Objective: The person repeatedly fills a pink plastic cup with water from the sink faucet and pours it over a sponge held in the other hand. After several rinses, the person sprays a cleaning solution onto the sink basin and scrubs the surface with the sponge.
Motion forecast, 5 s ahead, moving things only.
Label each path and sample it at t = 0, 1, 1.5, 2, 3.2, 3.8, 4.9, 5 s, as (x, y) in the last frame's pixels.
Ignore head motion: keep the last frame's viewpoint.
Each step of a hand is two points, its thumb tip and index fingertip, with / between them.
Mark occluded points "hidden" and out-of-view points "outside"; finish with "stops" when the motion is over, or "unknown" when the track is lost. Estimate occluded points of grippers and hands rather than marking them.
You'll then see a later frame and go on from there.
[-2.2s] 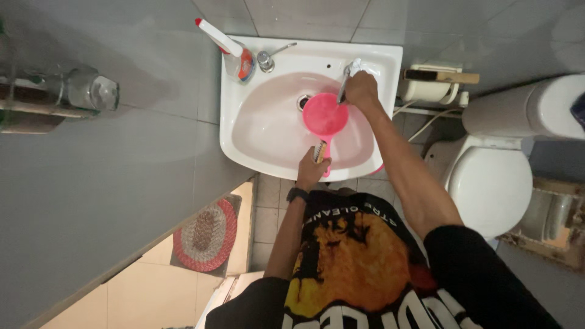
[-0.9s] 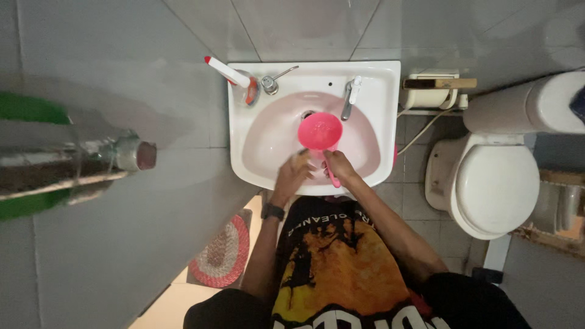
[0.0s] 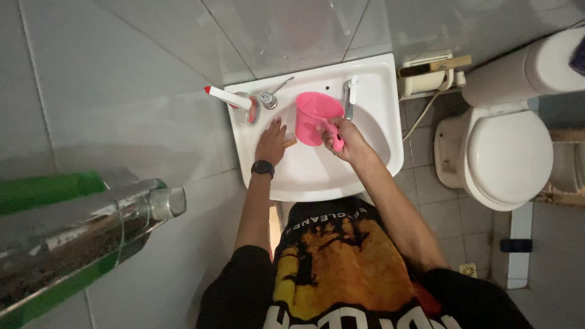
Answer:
pink plastic dipper cup: (318, 118) (318, 128) (313, 128) (302, 120) (256, 156) (261, 177) (325, 216) (333, 216)
small wooden scrub brush (sponge): (288, 142) (285, 143) (282, 148) (280, 149) hidden (266, 195) hidden hidden
left hand: (280, 140)/(284, 125) (291, 147)/(282, 130) (287, 153)/(275, 140) (286, 153)/(275, 136) (260, 173)/(253, 154) (271, 193)/(265, 174) (312, 211)/(302, 196) (317, 210)/(307, 196)
right hand: (333, 121)/(326, 124) (317, 140)/(315, 142) (311, 148)/(313, 149) (287, 155)/(298, 150) (254, 191)/(266, 181) (264, 212)/(273, 203) (321, 257)/(327, 232) (329, 257)/(334, 232)

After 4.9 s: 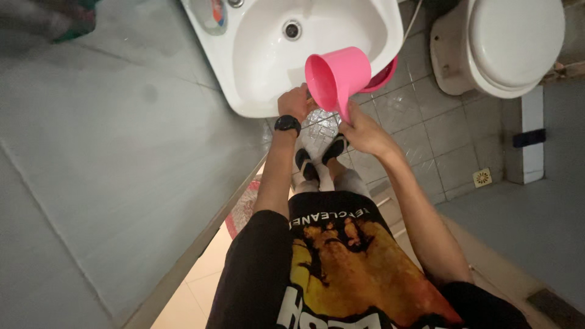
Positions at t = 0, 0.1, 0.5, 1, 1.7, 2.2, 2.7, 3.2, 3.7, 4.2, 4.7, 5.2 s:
pink plastic dipper cup: (337, 78) (346, 76) (386, 61) (436, 22) outside outside (346, 12) (314, 20) (339, 18) (328, 10) (325, 15) (337, 9)
small wooden scrub brush (sponge): hidden hidden hidden hidden hidden hidden (309, 62) (320, 66) (329, 56) (326, 50) (337, 59) (335, 57)
left hand: (319, 104)/(306, 90) (324, 103)/(311, 91) (354, 91)/(338, 79) (390, 58)/(374, 31) (390, 24)/outside (369, 14)/outside (320, 48)/(319, 55) (333, 56)/(327, 57) (340, 60)/(324, 57) (339, 53)/(327, 52) (350, 60)/(332, 53) (346, 61)/(335, 52)
right hand: (340, 125)/(342, 101) (348, 123)/(349, 98) (385, 112)/(390, 94) (431, 79)/(439, 57) (428, 4)/outside outside (354, 47)/(343, 56) (338, 51)/(340, 55) outside outside (342, 15)/(338, 13) (345, 19)/(341, 19)

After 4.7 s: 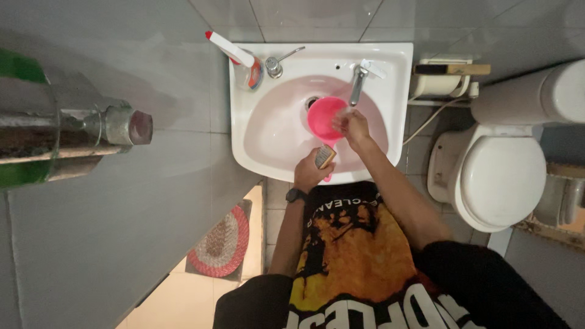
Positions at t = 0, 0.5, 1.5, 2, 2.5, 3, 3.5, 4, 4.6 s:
pink plastic dipper cup: (327, 119) (339, 119) stops
right hand: (347, 117)/(343, 114) (348, 121)/(345, 119) (344, 124)/(344, 122) (348, 127)/(346, 123) (347, 127)/(344, 124) (346, 128)/(343, 127) (356, 113)/(350, 117) (386, 69)/(384, 72) (366, 79)/(374, 86)

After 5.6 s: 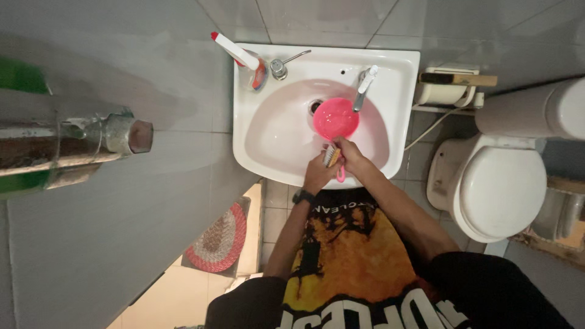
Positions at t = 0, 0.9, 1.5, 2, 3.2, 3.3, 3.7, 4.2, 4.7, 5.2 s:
pink plastic dipper cup: (335, 120) (331, 110) (306, 100) (284, 101) (251, 138) (250, 139) (243, 153) (251, 179) (266, 201) (300, 205)
small wooden scrub brush (sponge): (332, 156) (288, 126) (278, 126) (262, 133) (254, 169) (251, 170) (247, 177) (246, 195) (258, 214) (276, 211)
left hand: (342, 161)/(337, 156) (285, 135)/(280, 124) (273, 132)/(270, 121) (257, 135)/(257, 121) (257, 170)/(250, 144) (257, 172)/(242, 146) (252, 182)/(245, 156) (236, 195)/(237, 173) (249, 208)/(259, 191) (268, 210)/(285, 195)
right hand: (335, 138)/(330, 142) (321, 124)/(321, 126) (292, 124)/(296, 128) (272, 130)/(279, 129) (244, 165)/(249, 163) (243, 169)/(250, 164) (234, 185)/(247, 180) (240, 212)/(249, 209) (250, 230)/(252, 233) (281, 231)/(287, 230)

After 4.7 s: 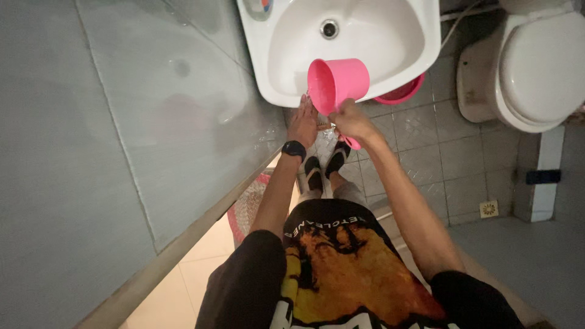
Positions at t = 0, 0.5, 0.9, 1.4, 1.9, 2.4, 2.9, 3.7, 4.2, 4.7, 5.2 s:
pink plastic dipper cup: (337, 83) (371, 81) (415, 69) (461, 58) (478, 39) outside outside (472, 42) (437, 41) hidden hidden
small wooden scrub brush (sponge): (320, 124) (337, 117) (364, 105) (404, 95) (416, 83) (427, 48) (406, 28) (416, 41) (392, 59) (361, 40) (354, 28)
left hand: (311, 120)/(315, 100) (329, 119)/(342, 97) (357, 109)/(367, 83) (393, 103)/(410, 73) (406, 89)/(421, 60) (415, 48)/(431, 18) (400, 23)/outside (411, 51)/(412, 22) (393, 68)/(387, 44) (373, 48)/(354, 38) (324, 36)/(309, 10)
right hand: (331, 116)/(333, 121) (361, 111)/(365, 110) (402, 101)/(407, 102) (444, 90)/(444, 93) (460, 67)/(455, 75) (461, 17)/(463, 22) outside (476, 49)/(462, 52) (466, 68)/(458, 71) (412, 41)/(404, 44) (350, 27)/(343, 31)

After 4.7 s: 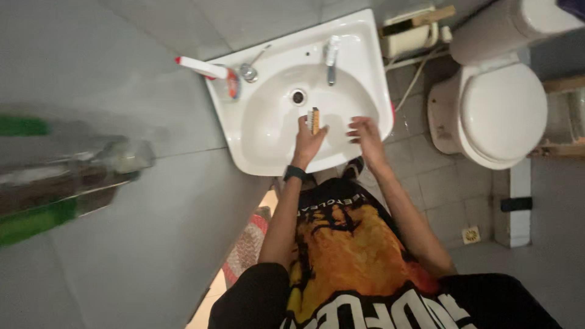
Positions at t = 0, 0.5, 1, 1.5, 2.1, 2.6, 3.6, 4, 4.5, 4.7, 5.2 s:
small wooden scrub brush (sponge): (314, 121) (302, 117) (326, 108) (352, 103) (361, 101) (361, 102) (362, 99) (361, 102) (364, 34) (352, 41) (360, 38)
spray bottle with white and red trigger: (218, 76) (218, 76) (214, 63) (280, 106) (337, 96) (340, 95) (341, 101) (330, 110) (327, 127) (336, 139) (334, 136)
left hand: (325, 128)/(308, 118) (276, 123)/(260, 101) (219, 56)/(177, 46) (285, 86)/(272, 72) (351, 76)/(349, 72) (355, 73)/(350, 71) (353, 86)/(344, 74) (346, 96)/(339, 102) (343, 116)/(334, 111) (348, 124)/(336, 116) (346, 125)/(330, 117)
right hand: (358, 124)/(354, 124) (296, 119)/(294, 117) (322, 115)/(324, 113) (347, 110)/(350, 108) (355, 107)/(356, 106) (355, 108)/(355, 107) (356, 104)/(357, 104) (368, 92)/(360, 97) (362, 50)/(370, 26) (351, 58)/(354, 32) (354, 59)/(358, 34)

